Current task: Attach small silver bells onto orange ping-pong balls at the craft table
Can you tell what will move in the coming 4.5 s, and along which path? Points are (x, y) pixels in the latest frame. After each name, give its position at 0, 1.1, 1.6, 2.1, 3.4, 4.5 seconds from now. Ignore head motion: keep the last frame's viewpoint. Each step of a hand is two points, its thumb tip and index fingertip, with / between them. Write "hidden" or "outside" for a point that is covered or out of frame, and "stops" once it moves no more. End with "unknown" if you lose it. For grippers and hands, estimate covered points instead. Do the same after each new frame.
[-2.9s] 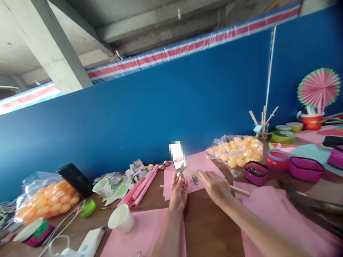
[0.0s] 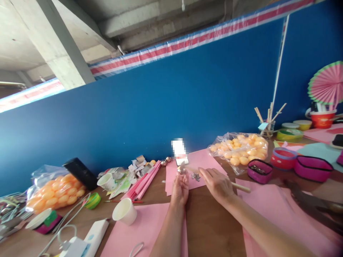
orange ping-pong ball with silver studs: (181, 171) (181, 173) (189, 173) (193, 175) stops
small hammer with light wooden handle: (215, 178) (233, 176) stops
left hand: (180, 173)/(180, 170) (177, 174)/(182, 172) (184, 174)/(187, 173) (189, 175)/(189, 168) (193, 176)/(191, 168) (196, 178)/(192, 168)
right hand: (203, 175)/(199, 169) (216, 169)/(211, 166) (201, 179)/(200, 183) (206, 176)/(206, 179) (202, 174)/(200, 174) (201, 176)/(198, 178)

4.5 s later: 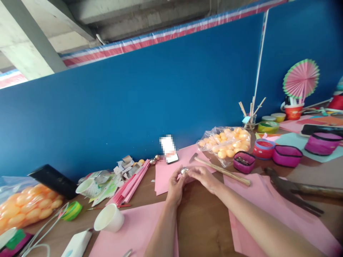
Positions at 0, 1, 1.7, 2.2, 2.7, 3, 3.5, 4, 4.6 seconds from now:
orange ping-pong ball with silver studs: (184, 172) (183, 171) (184, 172) (184, 172) (184, 172) (185, 172) (184, 173) (177, 171) (173, 170)
small hammer with light wooden handle: (220, 169) (220, 169) (220, 169) (220, 169) (220, 169) (220, 169) (220, 169) (220, 169) (209, 174)
left hand: (185, 174)/(181, 164) (185, 175)/(181, 165) (186, 175)/(181, 164) (186, 175)/(182, 165) (187, 175)/(182, 165) (187, 175)/(183, 165) (185, 173)/(184, 166) (173, 170)/(175, 167) (171, 170)/(170, 166)
right hand: (190, 172)/(187, 174) (190, 173)/(187, 175) (190, 173)/(187, 175) (189, 173)/(189, 173) (189, 173)/(188, 171) (189, 173)/(188, 170) (188, 172)/(187, 170) (209, 164)/(205, 162) (195, 167)/(192, 165)

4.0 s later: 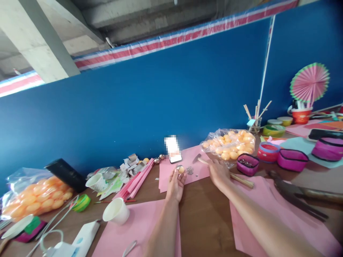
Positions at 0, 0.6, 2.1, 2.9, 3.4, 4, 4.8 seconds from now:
small hammer with light wooden handle: (223, 171) (213, 174) (207, 175) stops
right hand: (212, 165)/(208, 163) (199, 167)/(196, 165) (197, 171)/(190, 163) stops

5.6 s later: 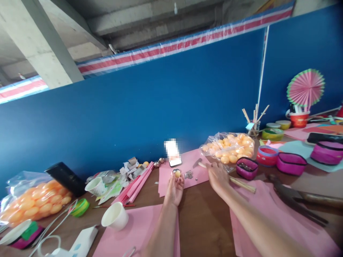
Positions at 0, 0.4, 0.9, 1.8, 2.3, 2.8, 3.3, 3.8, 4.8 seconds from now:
orange ping-pong ball with silver studs: (176, 173) (178, 173) (181, 173) (183, 174) (186, 174) stops
left hand: (174, 173)/(178, 171) (176, 173)/(178, 172) (178, 173)/(179, 170) (180, 174)/(180, 171) (184, 175)/(183, 169) (186, 177)/(184, 169) stops
right hand: (211, 168)/(206, 166) (200, 173)/(196, 171) (198, 175)/(197, 178) (197, 169)/(195, 171) (193, 174)/(191, 175) (193, 175)/(190, 175) (193, 175)/(189, 174) (193, 176)/(190, 176) (194, 176)/(193, 178)

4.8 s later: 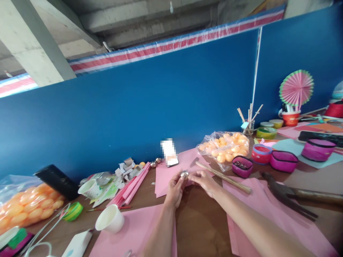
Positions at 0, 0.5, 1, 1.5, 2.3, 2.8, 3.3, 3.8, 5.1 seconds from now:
orange ping-pong ball with silver studs: (184, 175) (184, 175) (185, 175) (184, 176) (185, 175) (185, 176) (178, 172) (173, 172) (174, 173)
small hammer with light wooden handle: (220, 175) (220, 175) (220, 175) (220, 175) (220, 175) (220, 175) (221, 176) (211, 176) (208, 181)
left hand: (184, 176)/(183, 168) (185, 177)/(184, 169) (184, 176)/(185, 169) (185, 176)/(187, 170) (182, 175)/(188, 174) (185, 177)/(188, 173) (175, 174)/(177, 172) (171, 173)/(171, 169) (173, 174)/(171, 168)
right hand: (190, 176)/(189, 178) (190, 177)/(187, 172) (189, 175)/(186, 172) (188, 177)/(186, 173) (189, 175)/(187, 170) (189, 174)/(187, 172) (209, 169)/(203, 166) (200, 169)/(193, 162) (195, 176)/(186, 166)

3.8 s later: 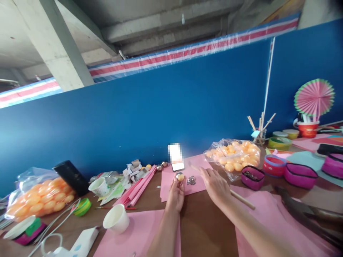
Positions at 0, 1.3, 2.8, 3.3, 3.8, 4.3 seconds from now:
small hammer with light wooden handle: (219, 184) (216, 189) (213, 190) stops
right hand: (207, 176)/(200, 168) (202, 183)/(193, 171) stops

